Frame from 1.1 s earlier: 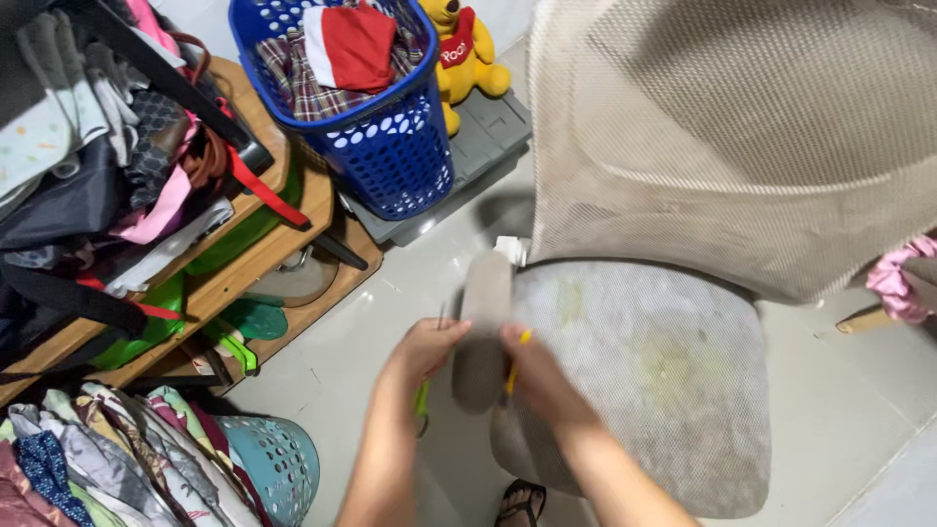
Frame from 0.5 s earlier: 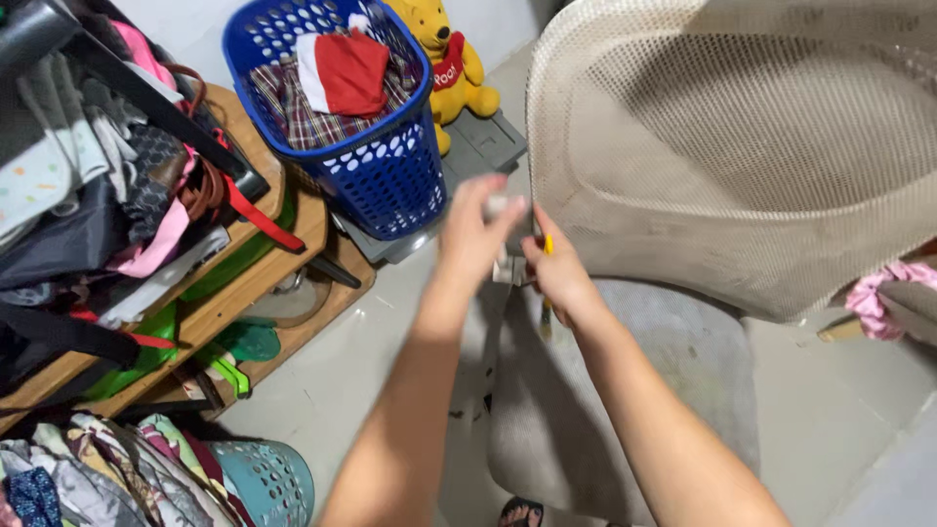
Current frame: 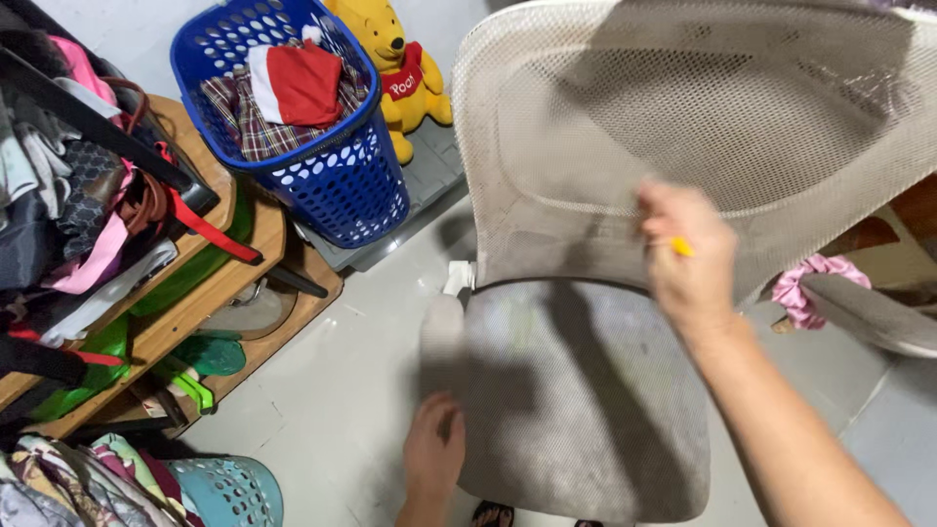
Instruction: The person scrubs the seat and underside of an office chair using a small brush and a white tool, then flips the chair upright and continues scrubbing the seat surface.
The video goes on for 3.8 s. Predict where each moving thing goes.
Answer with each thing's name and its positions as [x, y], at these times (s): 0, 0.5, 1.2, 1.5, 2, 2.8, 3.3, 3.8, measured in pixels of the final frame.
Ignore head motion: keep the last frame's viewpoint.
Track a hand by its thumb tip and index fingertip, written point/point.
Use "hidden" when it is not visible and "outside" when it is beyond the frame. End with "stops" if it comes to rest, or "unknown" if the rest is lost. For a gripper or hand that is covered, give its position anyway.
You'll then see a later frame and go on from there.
gray mesh office chair: [593, 271] [593, 271] [575, 272] [579, 274] [561, 262] [563, 264] [621, 308] [671, 349]
green-handled scissors: hidden hidden [704, 318] [765, 210] [751, 219] [690, 498] outside [564, 520]
small yellow brush: [676, 243] [724, 243] [855, 319] [884, 352] [809, 456] [782, 348] [765, 471] outside
left hand: [457, 413]/[453, 402] [557, 347]/[549, 318] [801, 294]/[829, 250] [846, 214]/[923, 191] [833, 222]/[882, 175] [779, 481]/[742, 399] outside/[673, 481] outside/[655, 515]
right hand: [656, 219]/[648, 196] [706, 251]/[704, 224] [813, 319]/[835, 315] [831, 350]/[858, 345] [756, 451]/[802, 432] [741, 346]/[746, 343] [730, 449]/[732, 451] [720, 513]/[726, 520]

